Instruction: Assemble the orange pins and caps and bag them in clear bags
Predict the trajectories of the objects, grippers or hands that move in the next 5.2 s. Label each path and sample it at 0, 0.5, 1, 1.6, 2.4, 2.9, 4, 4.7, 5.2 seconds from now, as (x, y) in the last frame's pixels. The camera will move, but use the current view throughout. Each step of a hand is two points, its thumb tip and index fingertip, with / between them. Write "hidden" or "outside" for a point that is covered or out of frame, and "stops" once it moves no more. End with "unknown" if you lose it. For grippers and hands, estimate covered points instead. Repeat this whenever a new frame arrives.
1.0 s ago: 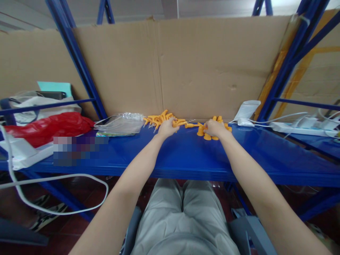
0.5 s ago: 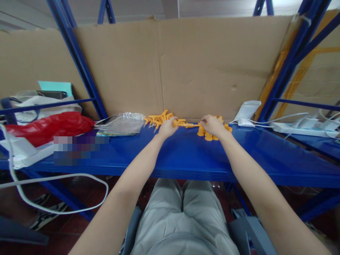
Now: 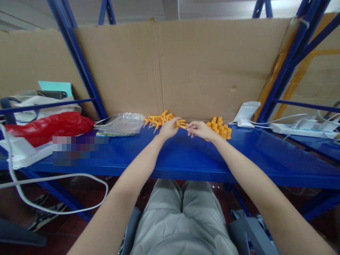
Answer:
orange T-handle corkscrew pin: (181, 123) (183, 125) (190, 117) (188, 119) (191, 119) (192, 120) (179, 113) (172, 113) (174, 116)
left hand: (176, 127)/(182, 119) (177, 126)/(183, 117) (187, 123)/(185, 122) (191, 129)/(188, 130) (187, 134)/(190, 133) (185, 134)/(187, 133) (174, 130)/(176, 126) (172, 123)/(173, 120) (186, 127)/(189, 121)
right hand: (185, 130)/(186, 131) (184, 131)/(188, 129) (188, 122)/(192, 123) (188, 123)/(190, 125) (187, 122)/(187, 128) (186, 124)/(184, 129) (205, 132)/(197, 126) (203, 133)/(196, 126) (202, 134)/(196, 126)

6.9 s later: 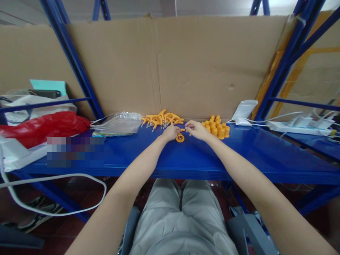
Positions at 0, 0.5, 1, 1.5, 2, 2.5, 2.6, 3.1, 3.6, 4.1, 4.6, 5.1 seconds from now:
orange T-handle corkscrew pin: (181, 130) (178, 133) (179, 130) (179, 121) (180, 121) (179, 122) (179, 122) (179, 122) (178, 121) (182, 120) (180, 121) (179, 122)
orange bell-shaped cap: (180, 138) (186, 137) (188, 130) (189, 124) (191, 122) (191, 124) (190, 124) (190, 124) (188, 124) (193, 124) (190, 125) (189, 125)
left hand: (178, 132)/(181, 132) (175, 133)/(179, 132) (176, 131)/(179, 125) (174, 125)/(180, 116) (176, 125)/(179, 113) (176, 126)/(178, 115) (176, 126)/(179, 115) (177, 125)/(179, 115) (175, 125)/(178, 114) (178, 122)/(182, 109) (176, 124)/(179, 114) (175, 124)/(178, 114)
right hand: (186, 128)/(183, 128) (185, 131)/(185, 136) (188, 130)/(183, 127) (189, 126)/(185, 121) (191, 124)/(189, 121) (190, 126)/(189, 122) (189, 126)/(188, 122) (191, 125)/(189, 123) (189, 124)/(187, 122) (193, 126)/(192, 125) (191, 126)/(192, 123) (187, 126)/(189, 124)

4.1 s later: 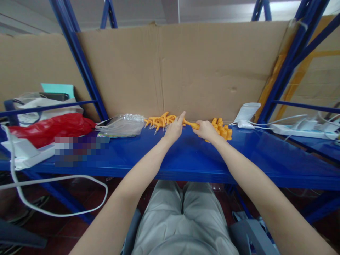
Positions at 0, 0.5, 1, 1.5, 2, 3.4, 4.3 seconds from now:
orange bell-shaped cap: (195, 126) (193, 127) (191, 127) (190, 122) (189, 129) (194, 127) (197, 134)
left hand: (181, 124)/(185, 112) (178, 126)/(182, 116) (177, 126)/(181, 116) (176, 124)/(179, 114) (174, 126)/(179, 116) (170, 128)/(170, 118) (168, 126)/(168, 115)
right hand: (195, 128)/(195, 128) (193, 129)/(194, 126) (190, 128)/(192, 127) (189, 124)/(191, 123) (187, 131)/(187, 128) (196, 125)/(195, 125) (192, 134)/(194, 133)

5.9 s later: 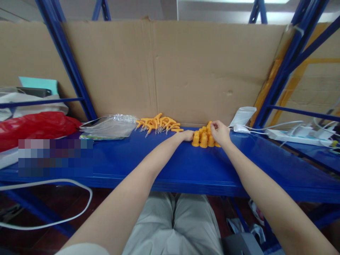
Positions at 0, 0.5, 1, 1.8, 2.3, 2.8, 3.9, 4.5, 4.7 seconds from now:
right hand: (211, 125)/(209, 126) (210, 129)/(208, 130) (208, 129)/(207, 134) (212, 127)/(211, 129) (214, 126)/(213, 129) (215, 128)/(214, 129) stops

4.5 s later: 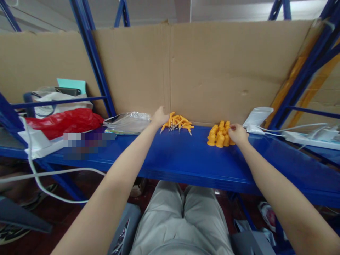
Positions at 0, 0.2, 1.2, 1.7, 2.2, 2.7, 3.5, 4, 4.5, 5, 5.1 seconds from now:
orange bell-shaped cap: (211, 139) (211, 139) (211, 139) (211, 139) (211, 139) (210, 140) (207, 127) (200, 129) (199, 128) (196, 129) (195, 129)
orange T-handle corkscrew pin: hidden hidden (166, 127) (169, 130) (172, 134) (171, 135) (176, 126) (180, 127) stops
left hand: (167, 114)/(163, 106) (170, 112)/(168, 104) (165, 130)/(169, 126) (172, 129)/(171, 123) (171, 133)/(176, 131) (165, 136)/(167, 132) (176, 128)/(177, 124) (178, 129)/(180, 126) (178, 129)/(180, 125) stops
right hand: (229, 129)/(227, 127) (229, 129)/(227, 127) (226, 128)/(224, 126) (222, 126)/(219, 125) (206, 137)/(209, 139) (205, 141)/(210, 137) (204, 129)/(204, 126) (200, 131)/(199, 129) (201, 129)/(198, 128) (196, 132)/(192, 120) (196, 133)/(194, 121)

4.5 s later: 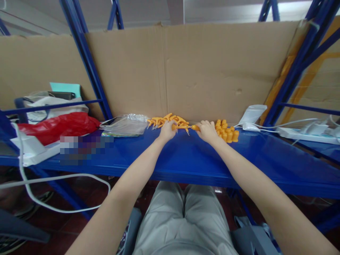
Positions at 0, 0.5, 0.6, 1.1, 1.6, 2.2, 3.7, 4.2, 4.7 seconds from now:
right hand: (198, 129)/(195, 127) (193, 132)/(189, 120) (193, 132)/(190, 121) (194, 124)/(194, 127) (193, 128)/(194, 127) (193, 125)/(196, 134) (193, 127)/(194, 127) (194, 125)/(196, 130) (193, 127)/(194, 126)

